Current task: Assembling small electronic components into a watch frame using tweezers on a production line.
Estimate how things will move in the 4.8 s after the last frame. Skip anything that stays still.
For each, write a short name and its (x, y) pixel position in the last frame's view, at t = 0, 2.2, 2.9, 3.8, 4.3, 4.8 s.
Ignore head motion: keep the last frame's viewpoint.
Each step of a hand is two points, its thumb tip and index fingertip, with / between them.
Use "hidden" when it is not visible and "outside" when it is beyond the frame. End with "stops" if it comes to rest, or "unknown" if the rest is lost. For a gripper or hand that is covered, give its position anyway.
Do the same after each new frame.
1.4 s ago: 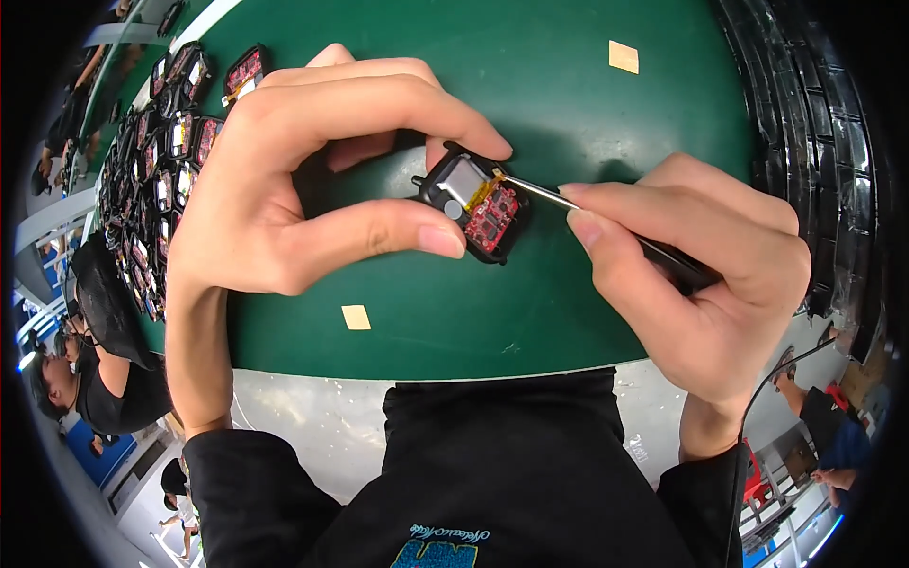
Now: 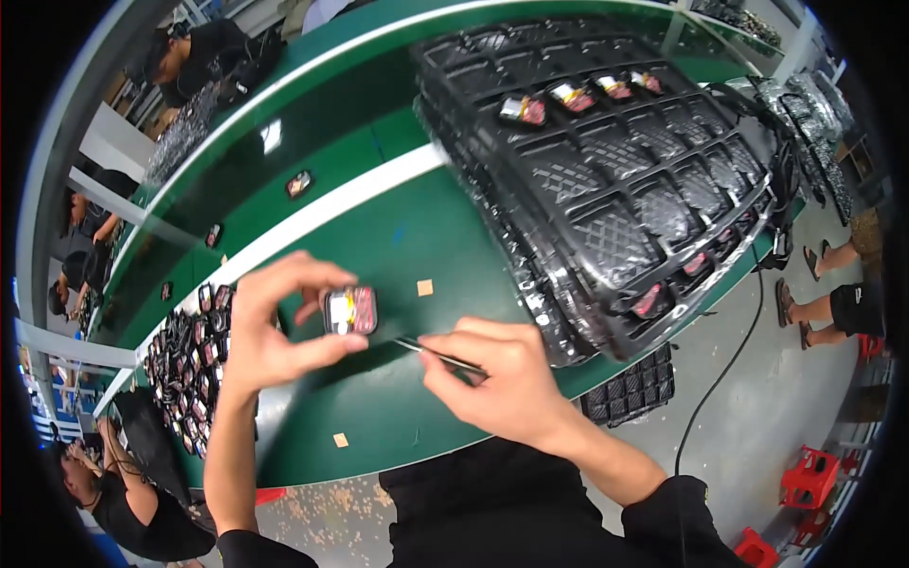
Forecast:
black watch frame with tan sticker: (298, 183) (383, 367) (385, 364) (382, 370) stops
left hand: (366, 340)/(353, 278) (389, 403)/(385, 341) (391, 405)/(382, 340) (379, 414)/(380, 343) (383, 413)/(381, 346) (381, 415)/(379, 355)
right hand: (429, 357)/(427, 343) (450, 365)/(437, 352) (445, 361)/(425, 349) (448, 364)/(426, 354) stops

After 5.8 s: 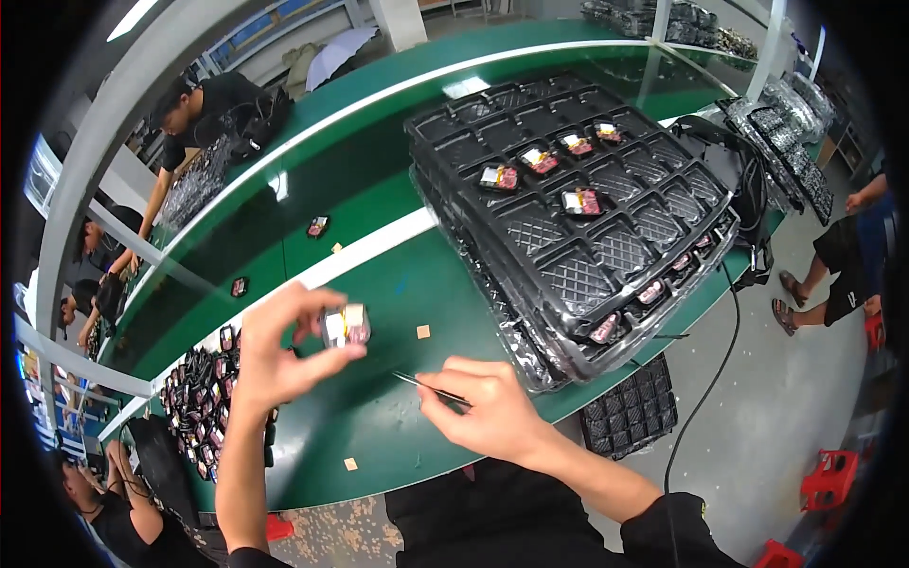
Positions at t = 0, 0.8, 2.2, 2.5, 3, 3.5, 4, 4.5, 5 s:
black watch frame with tan sticker: (345, 325) (588, 93) stops
black watch frame with red circuit board: (317, 226) hidden (348, 372) (359, 380) (376, 394) (377, 392) (373, 399) stops
left hand: (359, 348)/(337, 305) (532, 87)/(543, 73) (363, 412)/(354, 350) (374, 405)/(371, 359) (391, 433)/(389, 376) (392, 430)/(382, 375) (381, 442)/(384, 384) stops
right hand: (424, 393)/(419, 378) (417, 388)/(416, 377) (437, 382)/(431, 367) (443, 386)/(434, 371) (439, 393)/(425, 381) (439, 393)/(418, 377) (439, 397)/(424, 385) stops

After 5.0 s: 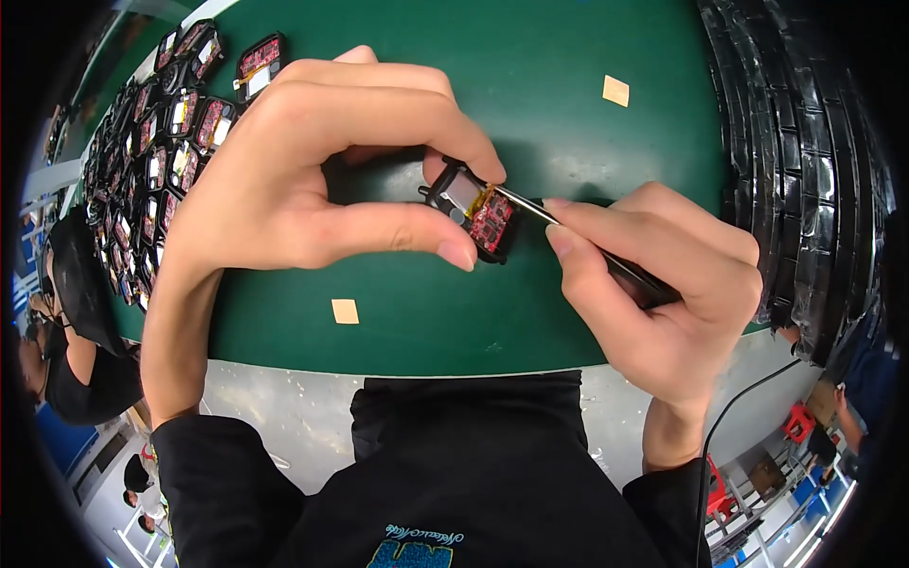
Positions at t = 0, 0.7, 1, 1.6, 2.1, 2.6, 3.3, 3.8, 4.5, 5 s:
metal tweezers: (582, 239) (611, 216) (600, 225) (572, 207) (574, 206) (623, 190) (626, 218) (590, 227) (577, 211) (589, 229)
black watch frame with red circuit board: (472, 209) (468, 189) (436, 74) hidden hidden hidden hidden hidden hidden hidden
black watch frame with red circuit board: outside outside outside outside outside (509, 32) (446, 97) (484, 199) (486, 189) (473, 200)
left hand: (436, 285)/(463, 172) (439, 243)/(482, 146) (422, 128)/(431, 37) unknown
right hand: (579, 240)/(561, 209) (594, 210)/(598, 178) (581, 214)/(587, 185) (557, 209)/(562, 173) (568, 206)/(567, 176) (623, 197)/(627, 174) (612, 213)/(623, 181) (584, 228)/(579, 200) (581, 215)/(577, 175) (582, 233)/(569, 207)

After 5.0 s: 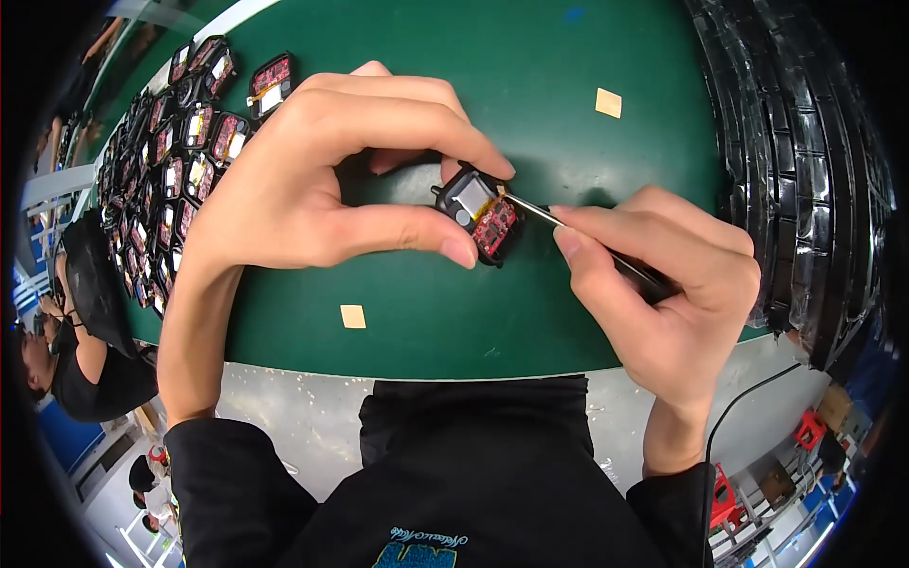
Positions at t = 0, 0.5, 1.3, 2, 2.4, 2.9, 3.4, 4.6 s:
metal tweezers: (585, 239) (585, 240) (581, 241) (581, 245) (611, 226) (589, 224) (550, 208) (611, 224)
black watch frame with red circuit board: (477, 212) (478, 215) (477, 211) (473, 212) (483, 212) (434, 68) hidden hidden
black watch frame with red circuit board: (271, 84) (271, 84) (271, 84) (271, 84) (271, 84) hidden hidden (463, 153)
left hand: (446, 283)/(484, 168) (448, 284)/(475, 180) (445, 282)/(470, 176) (444, 273)/(473, 177) (446, 266)/(489, 175) (440, 154)/(457, 25) unknown
right hand: (579, 243)/(565, 218) (579, 247)/(564, 217) (574, 244)/(562, 216) (573, 245)/(563, 220) (598, 228)/(599, 200) (576, 217)/(578, 190) (548, 211)/(546, 182) (595, 214)/(604, 186)

